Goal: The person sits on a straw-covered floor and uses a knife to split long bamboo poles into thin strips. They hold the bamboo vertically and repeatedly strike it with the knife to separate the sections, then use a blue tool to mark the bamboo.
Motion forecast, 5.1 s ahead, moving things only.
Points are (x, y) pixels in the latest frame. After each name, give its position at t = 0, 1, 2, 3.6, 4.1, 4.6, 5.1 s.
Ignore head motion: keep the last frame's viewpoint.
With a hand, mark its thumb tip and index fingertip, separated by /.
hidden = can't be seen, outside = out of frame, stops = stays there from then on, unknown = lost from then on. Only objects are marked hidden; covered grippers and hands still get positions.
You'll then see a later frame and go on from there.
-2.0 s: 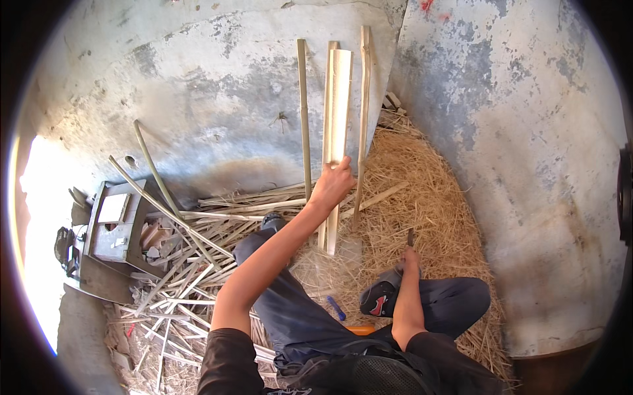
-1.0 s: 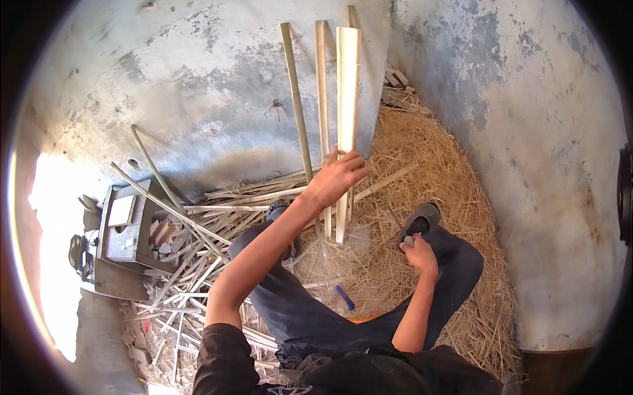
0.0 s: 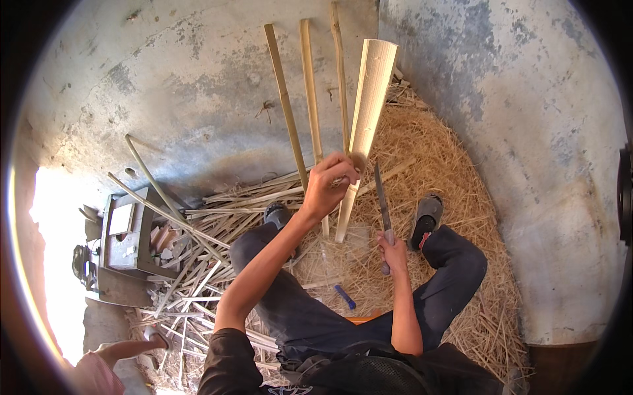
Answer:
wide split bamboo slat: (361, 144) (345, 125) (369, 116) (369, 150) (369, 151) (359, 122) (322, 134)
long knife: (384, 209) (399, 199) (401, 192) (369, 201) (367, 207) (364, 250) (369, 253)
left hand: (350, 180)/(352, 179) (350, 115)/(354, 108) (382, 35)/(394, 58) outside/(393, 34) (388, 3)/(379, 38) (362, 2)/(354, 3) (338, 113)/(337, 130)
right hand: (379, 238)/(378, 234) (389, 228)/(388, 226) (390, 231)/(389, 235) (359, 236)/(357, 246) (356, 239)/(360, 251) (355, 266)/(356, 270) (361, 268)/(361, 273)

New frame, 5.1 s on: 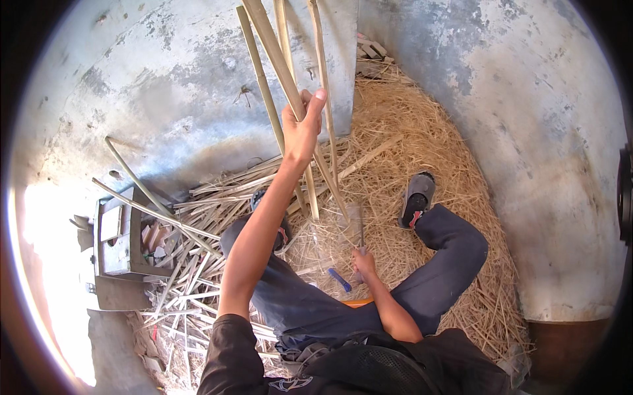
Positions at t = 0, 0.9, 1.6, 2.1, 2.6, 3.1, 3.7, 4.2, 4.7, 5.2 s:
wide split bamboo slat: (300, 114) (300, 116) (293, 115) (287, 122) (285, 120) (288, 123) (297, 120) (296, 120) (266, 130) (197, 228)
long knife: (360, 233) (353, 231) (360, 238) (354, 223) (352, 240) (351, 229) (363, 219) (357, 234) (354, 234) (371, 213)
left hand: (314, 90)/(315, 109) (314, 94)/(315, 126) (306, 99)/(307, 129) (300, 100)/(301, 130) (299, 101)/(301, 130) (303, 101)/(305, 130) (311, 100)/(312, 130) (310, 101)/(311, 133) (278, 111)/(282, 138) (65, 256)/(88, 261)
right hand: (353, 249)/(354, 254) (349, 256)/(349, 264) (351, 262)/(351, 266) (347, 258)/(348, 262) (347, 264)/(348, 269) (346, 257)/(348, 262) (351, 250)/(350, 251) (348, 262)/(349, 265) (349, 260)/(350, 263) (365, 238)/(366, 242)

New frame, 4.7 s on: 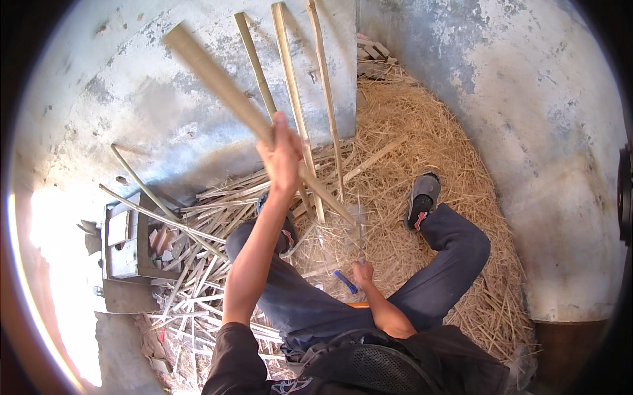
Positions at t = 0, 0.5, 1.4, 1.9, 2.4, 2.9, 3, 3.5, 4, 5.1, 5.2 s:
wide split bamboo slat: (269, 136) (203, 231) (271, 222) (207, 223) (236, 162) (251, 135) (251, 134) (237, 147) (238, 142) (246, 141) (245, 141)
long knife: (360, 237) (377, 216) (464, 169) (392, 196) (371, 223) (355, 228) (358, 220) (358, 219) (360, 218) (356, 228) (359, 219)
left hand: (280, 117)/(285, 144) (73, 258)/(96, 262) (107, 247)/(125, 257) (101, 227)/(129, 214) (220, 164)/(246, 162) (245, 138)/(267, 145) (240, 135)/(263, 144) (228, 147)/(252, 153) (233, 138)/(253, 147) (237, 128)/(253, 140) (235, 128)/(252, 141)
right hand: (355, 262)/(356, 266) (370, 241)/(371, 245) (417, 190)/(413, 199) (379, 217)/(377, 223) (364, 247)/(364, 253) (354, 254)/(354, 260) (352, 251)/(354, 256) (352, 252)/(353, 257) (351, 253)/(352, 257) (349, 255)/(351, 260) (350, 249)/(351, 254)

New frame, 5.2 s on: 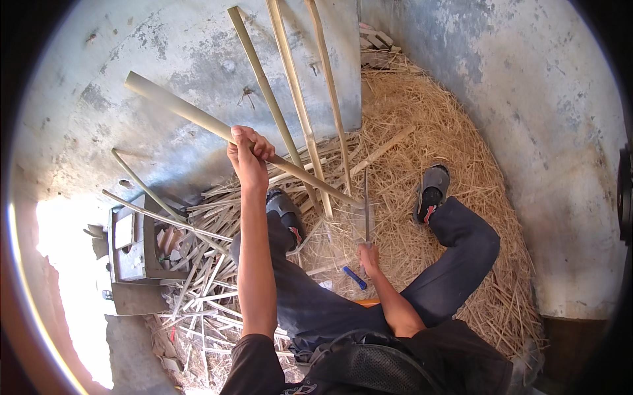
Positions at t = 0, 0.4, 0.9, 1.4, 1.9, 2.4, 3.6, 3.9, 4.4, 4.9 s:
wide split bamboo slat: (244, 141) (243, 144) (242, 148) (241, 152) (219, 219) (267, 242) (477, 112) (434, 102) (375, 98) (371, 92)
long knife: (367, 213) (371, 220) (374, 209) (378, 212) (388, 184) (451, 161) hidden hidden (551, 52) (405, 193)
left hand: (233, 128)/(252, 140) (232, 131)/(249, 144) (228, 135)/(250, 146) (228, 139)/(246, 155) (126, 231)/(145, 236) (129, 282)/(135, 275) (390, 146)/(371, 85) (446, 119)/(433, 74) (394, 105)/(396, 106) (396, 47)/(395, 74)
right hand: (359, 245)/(360, 250) (362, 248)/(362, 252) (365, 242)/(365, 247) (365, 243)/(365, 246) (372, 213)/(365, 217) (423, 177)/(414, 184) unknown

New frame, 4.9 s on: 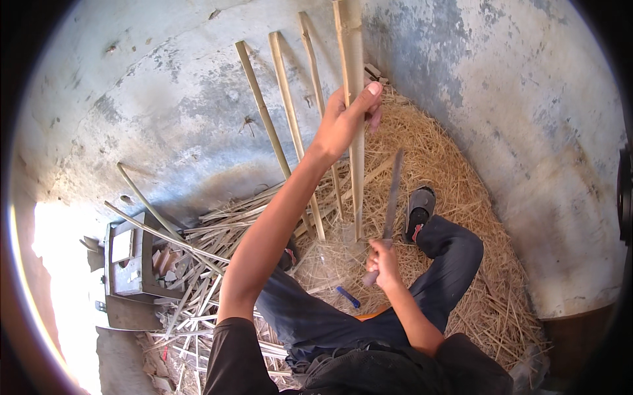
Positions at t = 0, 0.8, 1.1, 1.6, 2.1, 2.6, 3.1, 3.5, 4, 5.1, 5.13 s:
wide split bamboo slat: (356, 118) (337, 115) (326, 114) (332, 129) (321, 136) (324, 140) (283, 144) (258, 161) (276, 159) (295, 162) (296, 161)
long knife: (392, 209) (373, 206) (368, 215) (373, 212) (370, 207) (360, 215) (360, 229) (373, 227) (382, 228) (374, 237) (375, 236)
left hand: (374, 82)/(375, 103) (349, 87)/(354, 110) (342, 86)/(347, 114) (344, 96)/(351, 135) (331, 111)/(334, 143) (336, 125)/(337, 153) (277, 128)/(289, 153) (230, 126)/(262, 161) (248, 104)/(293, 131) (288, 120)/(273, 111) (298, 119)/(284, 110)
right hand: (373, 241)/(377, 248) (354, 252)/(359, 256) (357, 256)/(361, 259) (361, 256)/(366, 258) (362, 248)/(365, 250) (355, 256)/(359, 259) (357, 266)/(358, 269) (364, 260)/(366, 266) (371, 258)/(372, 263) (367, 263)/(368, 270) (368, 263)/(368, 271)

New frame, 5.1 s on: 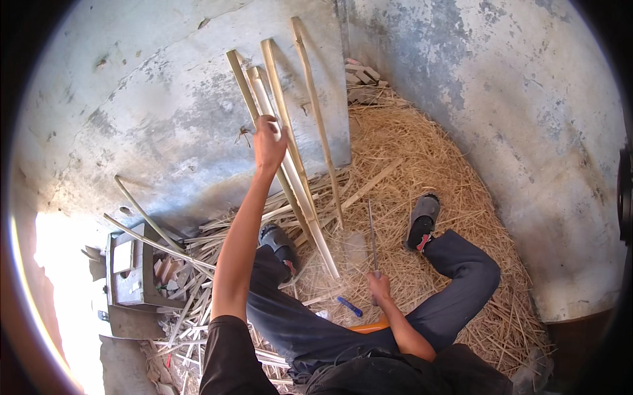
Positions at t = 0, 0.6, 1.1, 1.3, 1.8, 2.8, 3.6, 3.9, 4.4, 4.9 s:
long knife: (374, 245) (373, 245) (371, 244) (372, 237) (377, 239) (385, 229) (349, 232) (363, 255) (372, 250) (363, 250)
narrow crooked bamboo strip: (319, 123) (316, 121) (333, 118) (331, 117) (352, 103) (334, 136) (314, 164) (285, 161) (256, 169) (264, 167)
left hand: (288, 129)/(273, 120) (335, 131)/(325, 123) (348, 130)/(342, 121) (348, 125)/(345, 120) (348, 122)/(341, 113) (351, 134)/(354, 120) (314, 119)/(325, 145) (276, 117)/(283, 142) (203, 148)/(238, 153) (209, 146)/(247, 166)
right hand: (368, 273)/(368, 280) (366, 274)/(368, 282) (366, 274)/(369, 281) (368, 269)/(372, 277) (370, 268)/(374, 278) (370, 263)/(372, 268) (345, 263)/(346, 269) (357, 281)/(359, 284) stops

